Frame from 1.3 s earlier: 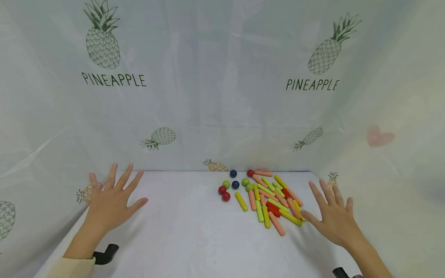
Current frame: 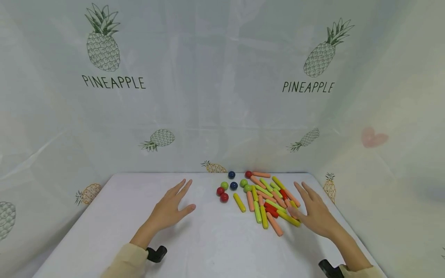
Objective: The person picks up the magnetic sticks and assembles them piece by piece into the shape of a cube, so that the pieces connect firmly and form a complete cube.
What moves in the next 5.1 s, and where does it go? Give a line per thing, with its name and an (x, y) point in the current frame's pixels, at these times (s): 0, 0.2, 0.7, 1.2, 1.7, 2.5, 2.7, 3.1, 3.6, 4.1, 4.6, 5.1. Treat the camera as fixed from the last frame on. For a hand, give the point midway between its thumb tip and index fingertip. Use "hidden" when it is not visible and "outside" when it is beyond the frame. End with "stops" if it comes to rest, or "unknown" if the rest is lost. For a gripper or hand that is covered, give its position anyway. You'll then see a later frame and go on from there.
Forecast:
red magnetic ball: (224, 198) (224, 198) (224, 198) (224, 198) (224, 198) (224, 197) (223, 197) (223, 199) (221, 201) (214, 206) (210, 212) (206, 223)
pink magnetic stick: (275, 224) (275, 224) (275, 224) (275, 224) (275, 224) (273, 223) (273, 223) (274, 222) (275, 222) (276, 222) (275, 221) (265, 221)
left hand: (192, 195) (199, 195) (212, 195) (219, 196) (222, 198) (226, 198) (227, 199) (226, 201) (224, 204) (217, 210) (213, 217) (210, 229)
right hand: (294, 198) (292, 199) (284, 203) (277, 210) (274, 219) (273, 224) (273, 223) (274, 225) (277, 226) (277, 226) (277, 224) (265, 223)

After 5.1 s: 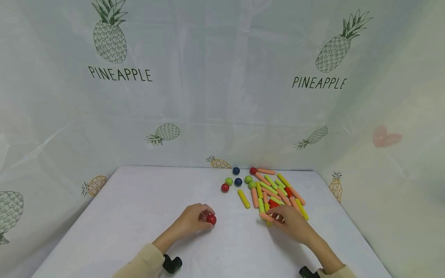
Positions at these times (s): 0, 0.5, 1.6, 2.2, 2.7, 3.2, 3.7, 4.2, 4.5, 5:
pink magnetic stick: (270, 219) (250, 225) (227, 228) (225, 228) stops
red magnetic ball: (225, 188) (225, 188) (225, 188) (225, 188) (225, 188) (225, 188) (225, 188) (224, 188) (224, 190) (233, 196)
right hand: (270, 221) (251, 229) (227, 230) (225, 231) (228, 230) (229, 230) (232, 202) (223, 190) (224, 193) (234, 200)

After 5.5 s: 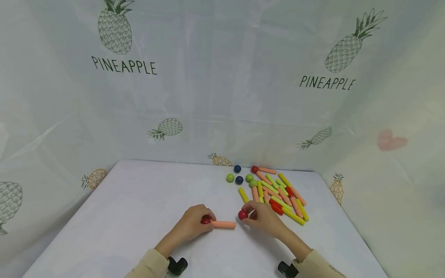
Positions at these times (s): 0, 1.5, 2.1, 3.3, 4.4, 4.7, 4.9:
red magnetic ball: (243, 215) (241, 228) stops
yellow magnetic stick: (244, 196) (244, 196) (244, 197) (241, 208) stops
right hand: (243, 219) (245, 198) (241, 195) (241, 204) (242, 212) stops

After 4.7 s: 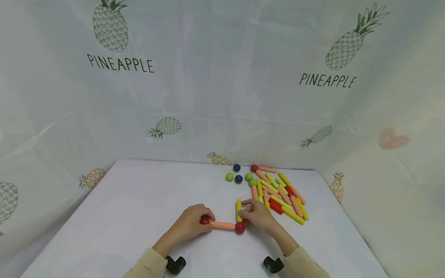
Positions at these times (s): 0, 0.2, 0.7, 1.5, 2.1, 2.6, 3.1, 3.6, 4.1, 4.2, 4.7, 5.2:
blue magnetic ball: (238, 179) (238, 179) (238, 179) (238, 179) (239, 180) (236, 179) (238, 191) (239, 196) stops
left hand: (214, 229) (214, 229) (218, 206) (239, 181) (240, 182) (238, 182) (239, 193) (240, 198) (240, 198) (240, 198) (237, 197) (225, 197)

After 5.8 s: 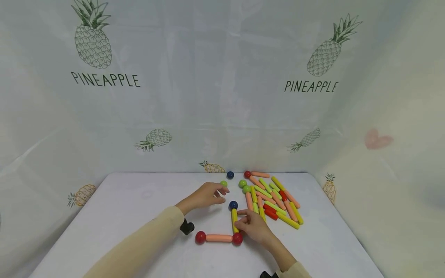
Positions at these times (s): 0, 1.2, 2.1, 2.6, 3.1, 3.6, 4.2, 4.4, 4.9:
red magnetic ball: (200, 237) (215, 246) (210, 247) stops
pink magnetic stick: (219, 238) (234, 248) (230, 247) stops
red magnetic ball: (237, 239) (253, 249) (249, 247) stops
yellow magnetic stick: (235, 221) (250, 230) (250, 230) (250, 229) (250, 229) (248, 228) (244, 228) stops
blue magnetic ball: (233, 205) (247, 213) (243, 211) stops
pink magnetic stick: (249, 202) (249, 202) (244, 202) (244, 202) (242, 200) (228, 205) (227, 210) stops
green magnetic ball: (223, 184) (223, 184) (223, 184) (220, 182) (217, 180) (201, 184) stops
left hand: (228, 199) (250, 202) (247, 203) (244, 204) (239, 202) (226, 209) (224, 215) stops
right hand: (236, 222) (252, 231) (252, 231) (252, 231) (252, 230) (250, 230) (246, 229) stops

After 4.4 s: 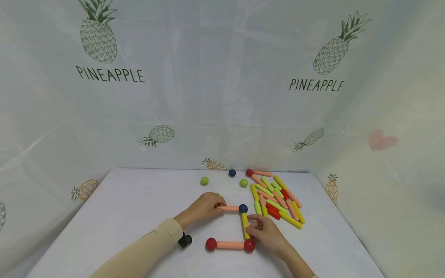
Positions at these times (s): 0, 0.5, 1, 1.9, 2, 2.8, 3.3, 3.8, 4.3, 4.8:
green magnetic ball: hidden hidden hidden hidden (218, 199) (213, 199) (210, 208) stops
left hand: (226, 213) (224, 214) (224, 214) (221, 211) (219, 208) (214, 202) (211, 211) stops
right hand: (247, 227) (247, 227) (248, 217) (232, 211) (232, 211) (232, 211) (232, 211) (232, 211) (246, 201) (255, 195)

